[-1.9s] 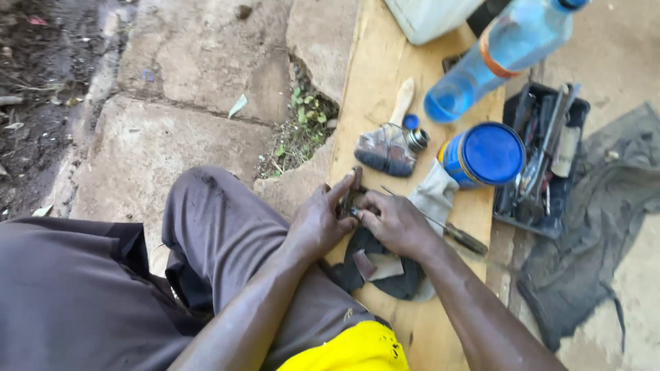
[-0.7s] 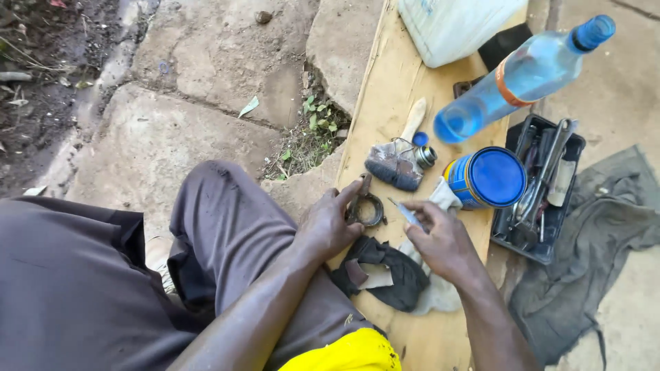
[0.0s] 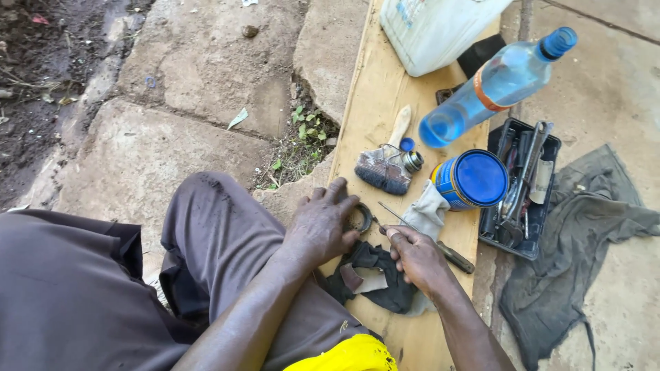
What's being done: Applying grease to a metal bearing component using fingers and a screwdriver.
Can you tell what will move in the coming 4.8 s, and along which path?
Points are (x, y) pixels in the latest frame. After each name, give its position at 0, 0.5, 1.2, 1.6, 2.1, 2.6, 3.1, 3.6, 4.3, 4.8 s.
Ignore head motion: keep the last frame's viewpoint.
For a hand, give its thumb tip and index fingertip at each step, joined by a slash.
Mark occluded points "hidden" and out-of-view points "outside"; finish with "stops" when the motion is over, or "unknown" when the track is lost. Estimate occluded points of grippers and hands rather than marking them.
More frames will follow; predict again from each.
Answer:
hacksaw blade: (386, 231) (429, 302) (410, 289) (407, 291) (402, 286) (364, 216) (361, 222) (362, 219) (386, 219) (472, 289)
left hand: (353, 235)/(355, 201) (359, 233)/(333, 216) (364, 246)/(350, 220) (367, 244)/(350, 225) (368, 244)/(351, 224) (370, 244)/(353, 225) (366, 248)/(350, 226) stops
right hand: (394, 234)/(387, 233) (397, 230)/(391, 230) (382, 220)/(381, 221) (383, 223)/(382, 227) (378, 221)/(377, 220) (368, 225)/(365, 218) (367, 229)/(362, 226) (363, 226)/(363, 221) (385, 226)/(385, 217) (385, 221)/(380, 218)

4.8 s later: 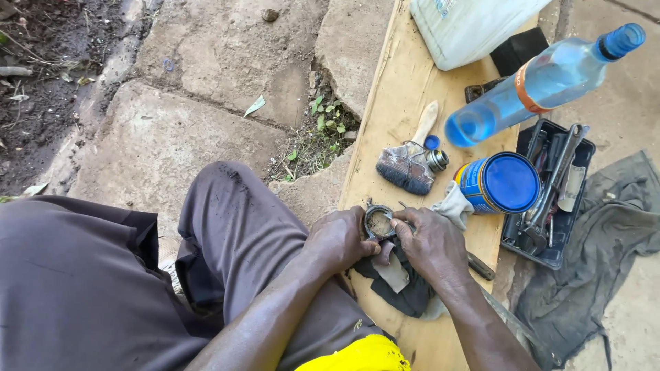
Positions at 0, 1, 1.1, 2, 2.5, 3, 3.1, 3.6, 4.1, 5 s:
hacksaw blade: (487, 297) (467, 256) (467, 260) (463, 262) (462, 265) (433, 249) (485, 309) (469, 295) stops
small piece of sandpaper: (390, 268) (390, 268) (390, 268) (390, 268) (390, 268) (390, 268) (390, 268) (393, 259) (432, 291) (412, 222)
left hand: (376, 249)/(360, 223) (378, 245)/(358, 225) (380, 246)/(358, 227) (378, 248)/(358, 228) (380, 243)/(356, 223) (364, 232)/(371, 211) (344, 222)/(361, 201) (345, 225)/(355, 216) (345, 231)/(359, 217) (388, 254)/(362, 180)
right hand: (398, 222)/(392, 218) (384, 227)/(382, 224) (387, 222)/(383, 218) (382, 219)/(378, 216) (371, 222)/(369, 217) (429, 254)/(434, 244) (426, 251)/(429, 240) (392, 270)/(398, 260) (439, 297)/(433, 294) (413, 219)/(419, 202)

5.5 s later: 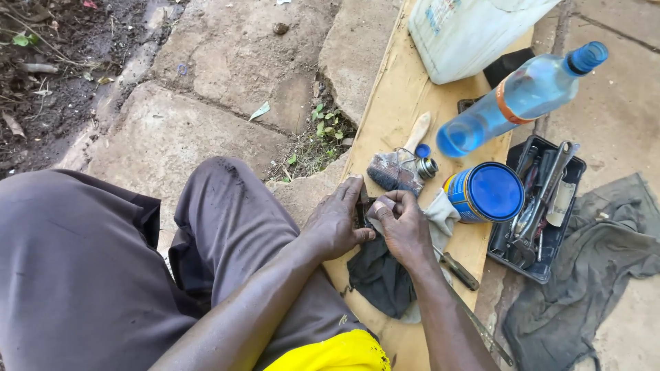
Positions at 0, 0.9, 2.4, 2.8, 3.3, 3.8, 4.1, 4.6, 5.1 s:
hacksaw blade: (454, 294) (486, 336) hidden hidden hidden (447, 277) (446, 281) (443, 273) (445, 272)
small piece of sandpaper: (381, 209) (376, 210) (370, 219) (374, 220) (374, 219) (374, 211) (375, 213) (374, 209) (376, 207)
left hand: (371, 235)/(357, 177) (370, 233)/(356, 175) (363, 241)/(364, 181) (360, 229)/(354, 213) stops
right hand: (375, 207)/(383, 199) (380, 197)/(390, 200) (373, 229)/(369, 216) (371, 224)/(370, 219) (373, 216)/(371, 219) (374, 208)/(370, 210) (374, 213)/(371, 214) (372, 209)/(369, 213) (375, 207)/(374, 208)

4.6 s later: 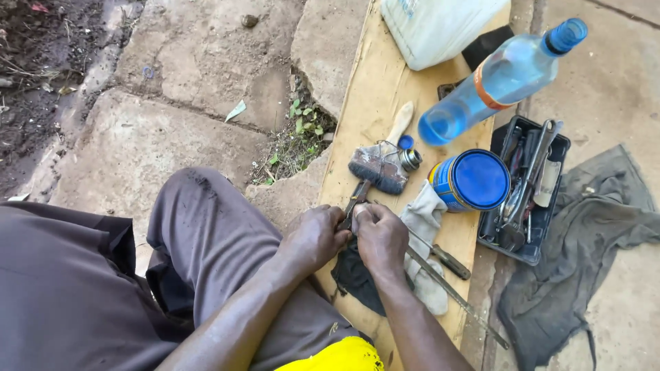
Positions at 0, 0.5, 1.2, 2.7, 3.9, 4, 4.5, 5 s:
metal ring bearing component: (354, 206) (355, 204) (359, 211) (357, 208) (366, 216) (371, 208) stops
hacksaw blade: (435, 276) (438, 275) (450, 278) (445, 273) (462, 288) stops
small piece of sandpaper: (357, 218) (359, 217) (372, 217) (366, 216) (388, 239) (375, 243) (383, 256) (378, 241)
left hand: (348, 235)/(341, 223) (350, 234)/(341, 223) (354, 243)/(350, 198) (358, 244)/(354, 197) (367, 255)/(365, 206) (373, 263)/(377, 218) (373, 249)/(379, 238) (367, 230)/(368, 229)
right hand: (358, 214)/(356, 218) (360, 212)/(360, 212) (375, 210)/(375, 213) (367, 213)/(365, 212) (390, 255)/(389, 223) (383, 252)/(381, 224) (367, 249)/(374, 213) (369, 240)/(372, 231)

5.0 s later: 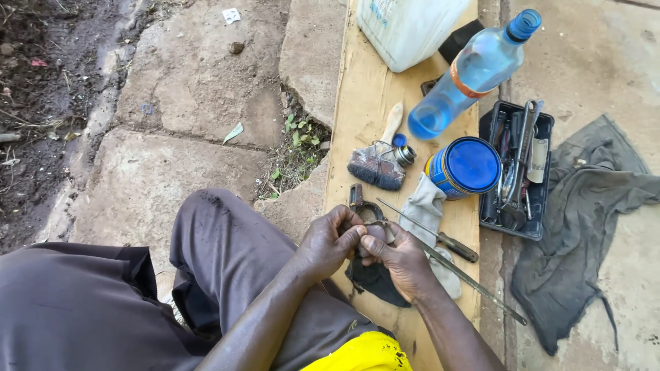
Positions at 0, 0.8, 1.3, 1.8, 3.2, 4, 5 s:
metal ring bearing component: (363, 209) (357, 208) (356, 208) (354, 207) (351, 205) (350, 209) (350, 211)
hacksaw blade: (454, 269) (450, 262) (447, 259) (443, 257) (438, 253) (438, 258) hidden
small piece of sandpaper: (373, 239) (372, 214) (368, 213) (367, 211) (363, 202) (364, 206) (365, 213)
left hand: (361, 229)/(362, 228) (360, 242)/(353, 187) (358, 245)/(352, 187) (356, 245)/(351, 187) (355, 244)/(349, 184) (357, 246)/(348, 187) (354, 250)/(346, 187)
right hand: (365, 239)/(366, 230) (372, 207)/(375, 212) (366, 211)/(366, 211) (364, 208)/(369, 211) (363, 202)/(366, 204) (364, 204)/(369, 207) (360, 219)/(359, 212)

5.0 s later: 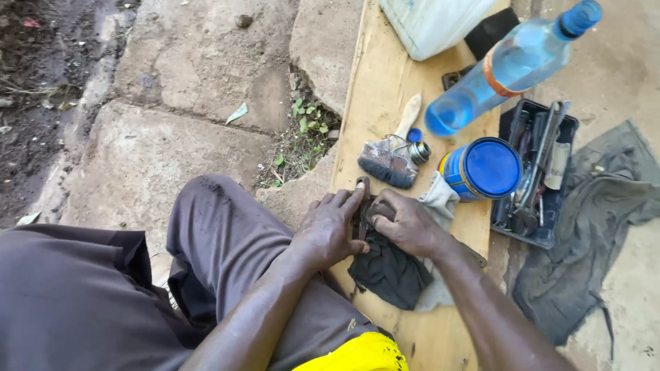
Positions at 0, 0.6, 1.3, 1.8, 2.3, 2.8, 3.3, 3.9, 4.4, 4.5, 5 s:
metal ring bearing component: (363, 209) (363, 208) (375, 214) (364, 228) stops
hacksaw blade: hidden (454, 229) (472, 280) (469, 284) (465, 284) (461, 285) hidden hidden hidden hidden hidden
small piece of sandpaper: (378, 212) (377, 209) (405, 231) (397, 227) (395, 229) (393, 228) (392, 226) (385, 219) (379, 215) (380, 214) (382, 220)
left hand: (366, 251)/(361, 183) (363, 251)/(364, 186) (358, 237)/(372, 204) (364, 255)/(343, 218) (366, 247)/(349, 222) (367, 241)/(357, 209) stops
right hand: (374, 218)/(372, 210) (374, 216)/(372, 210) (396, 234)/(401, 231) (394, 230)/(395, 229) (384, 229)/(389, 221) (382, 230)/(386, 231) (380, 230)/(384, 230) (378, 220)/(383, 219) (375, 217)/(372, 211) (378, 215)/(375, 209) (379, 220)/(377, 214)

